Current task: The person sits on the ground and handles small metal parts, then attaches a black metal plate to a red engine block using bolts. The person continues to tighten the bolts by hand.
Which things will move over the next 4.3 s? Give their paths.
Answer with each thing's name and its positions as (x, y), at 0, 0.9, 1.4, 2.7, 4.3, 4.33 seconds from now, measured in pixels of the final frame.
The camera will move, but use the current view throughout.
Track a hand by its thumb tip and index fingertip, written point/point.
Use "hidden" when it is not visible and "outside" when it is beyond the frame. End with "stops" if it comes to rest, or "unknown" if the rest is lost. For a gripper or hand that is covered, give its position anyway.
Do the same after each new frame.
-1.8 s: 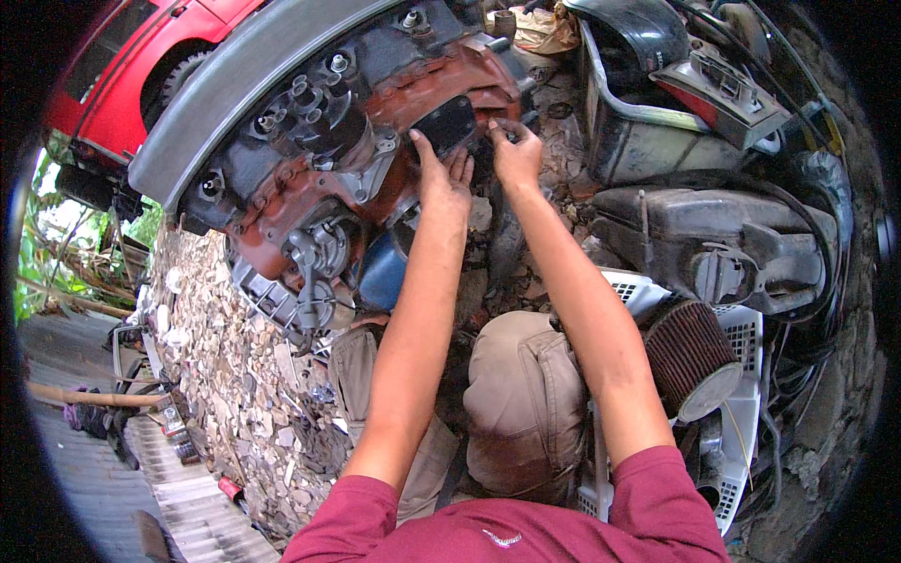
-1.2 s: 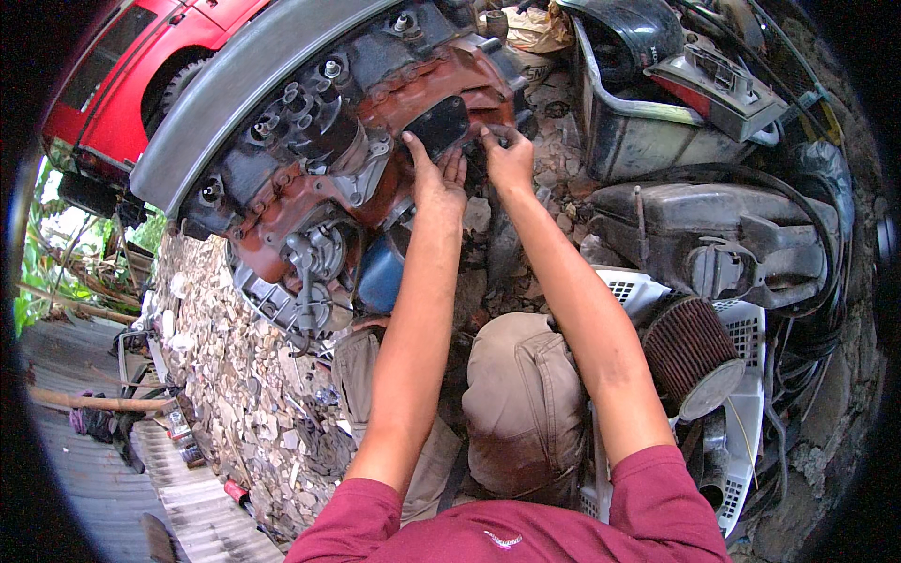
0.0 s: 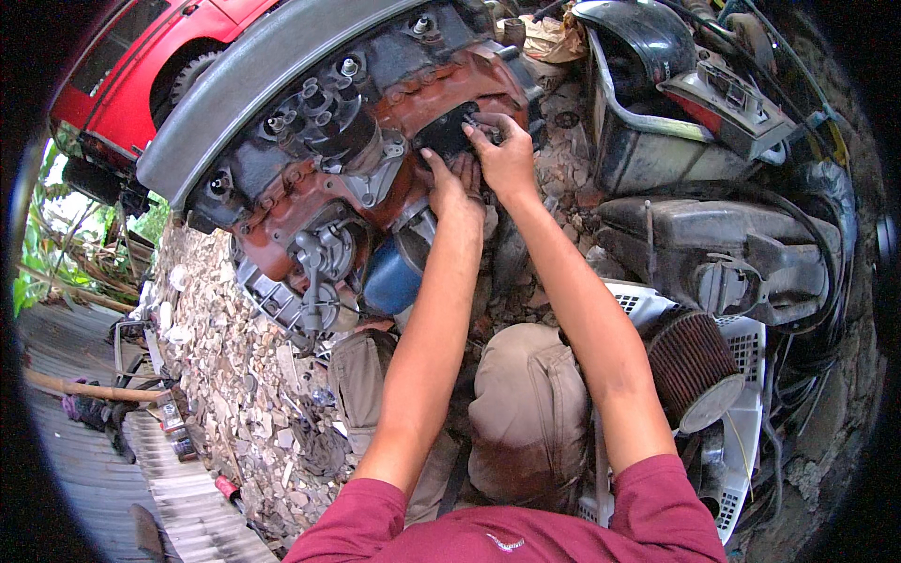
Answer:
left hand: (422, 150)/(452, 147) (430, 154)/(449, 146) (433, 155)/(448, 150) (434, 154)/(453, 152) (450, 162)/(454, 153) (453, 164)/(456, 154)
right hand: (469, 126)/(479, 119) (452, 118)/(466, 132) (462, 112)/(472, 133) (447, 125)/(471, 130) stops

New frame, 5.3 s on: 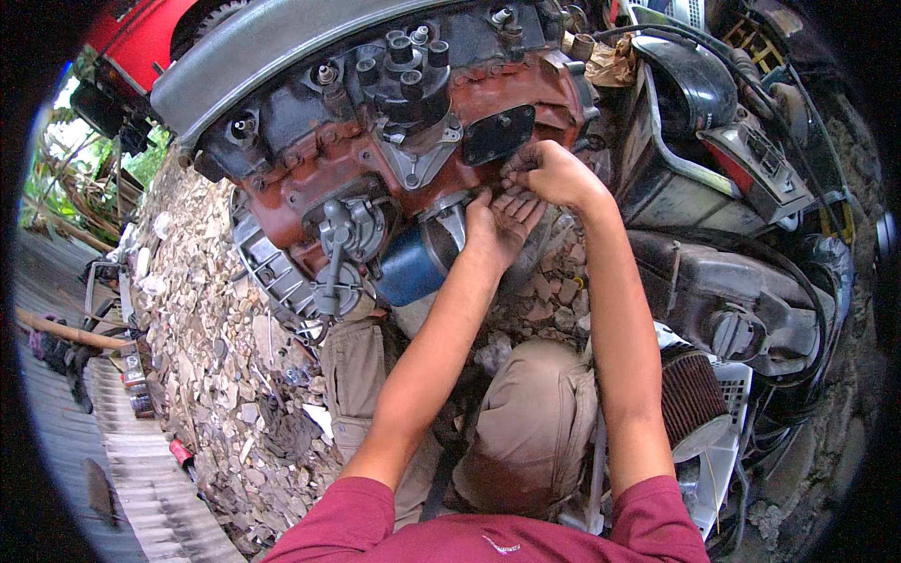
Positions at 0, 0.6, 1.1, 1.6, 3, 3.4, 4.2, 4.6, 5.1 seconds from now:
small metal bolt: (512, 180) (515, 150) (514, 156) (507, 160) (474, 215) (489, 189) (481, 178) (507, 173) (496, 159)
small metal bolt: hidden (483, 209) (459, 208) (459, 206) (462, 205) hidden hidden hidden hidden
left hand: (492, 184)/(515, 178) (476, 182)/(491, 188) (455, 182)/(469, 196) (451, 186)/(477, 176) (453, 181)/(472, 167) (460, 177)/(475, 170) (473, 173)/(485, 184) (494, 202)/(504, 203) (488, 220)/(485, 214)
right hand: (516, 180)/(513, 174) (521, 145)/(510, 146) (519, 153)/(511, 156) (513, 158)/(508, 161) (484, 226)/(477, 203) (500, 198)/(492, 178) (493, 187)/(495, 167) (508, 179)/(516, 168) (502, 165)/(510, 155)

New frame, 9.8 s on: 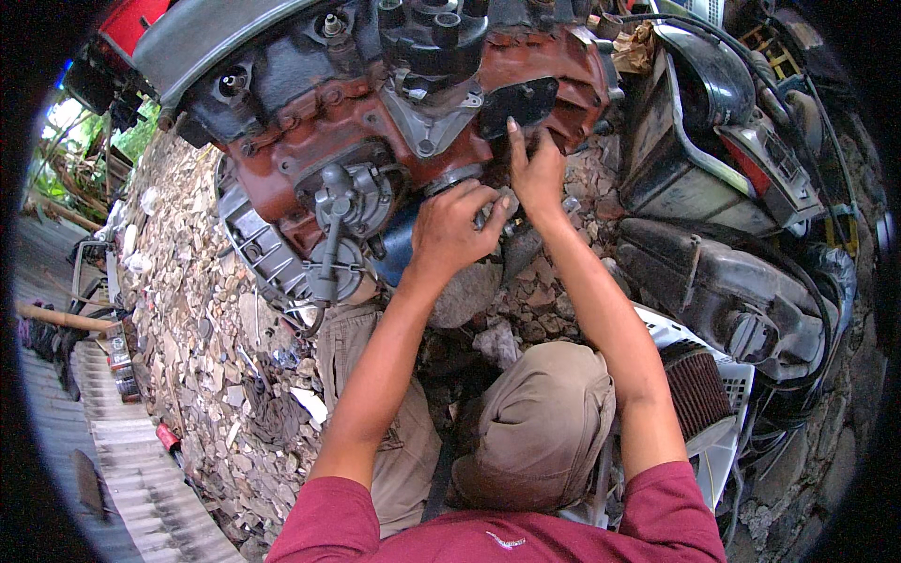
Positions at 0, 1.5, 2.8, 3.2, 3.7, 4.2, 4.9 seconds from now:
left hand: (504, 203)/(495, 197) (507, 201)/(496, 199) (506, 200)/(496, 199) (506, 201)/(496, 198) (507, 200)/(497, 199) (505, 200)/(495, 198) (475, 164)/(501, 147)
right hand: (513, 125)/(522, 140) (511, 129)/(523, 136) (509, 134)/(527, 134) (513, 130)/(529, 128) (510, 133)/(524, 132) (507, 129)/(518, 140) (532, 182)/(528, 176)

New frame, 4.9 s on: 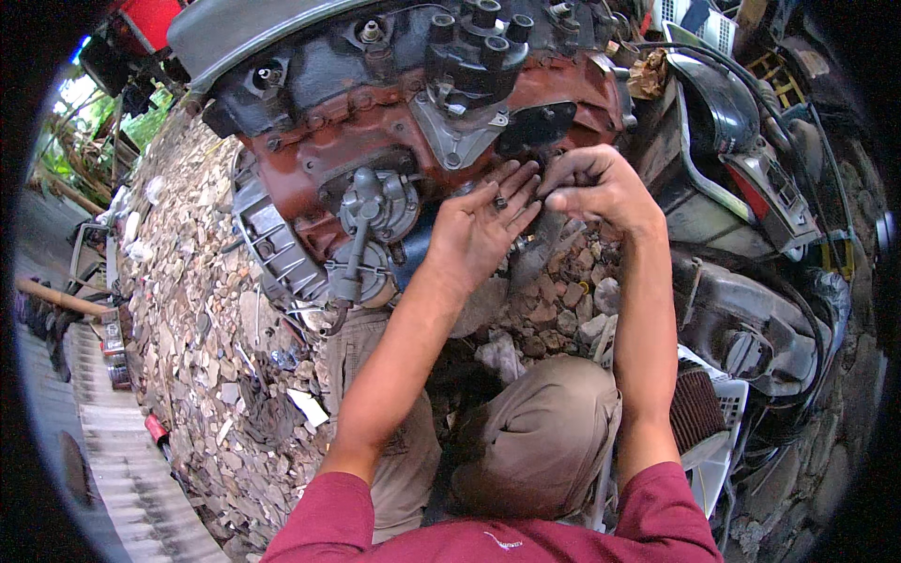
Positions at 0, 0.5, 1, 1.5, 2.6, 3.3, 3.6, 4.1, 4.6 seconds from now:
small metal bolt: (500, 203) (509, 195) (538, 165) (581, 123) (577, 115) stops
left hand: (495, 179)/(519, 164) (496, 174)/(521, 163) (495, 170)/(523, 173) (498, 185)/(520, 184) (492, 188)/(514, 185) stops
right hand: (551, 201)/(546, 195) (519, 203)/(522, 180) (546, 174)/(549, 160) (581, 128)/(591, 119) (579, 127)/(588, 115) stops

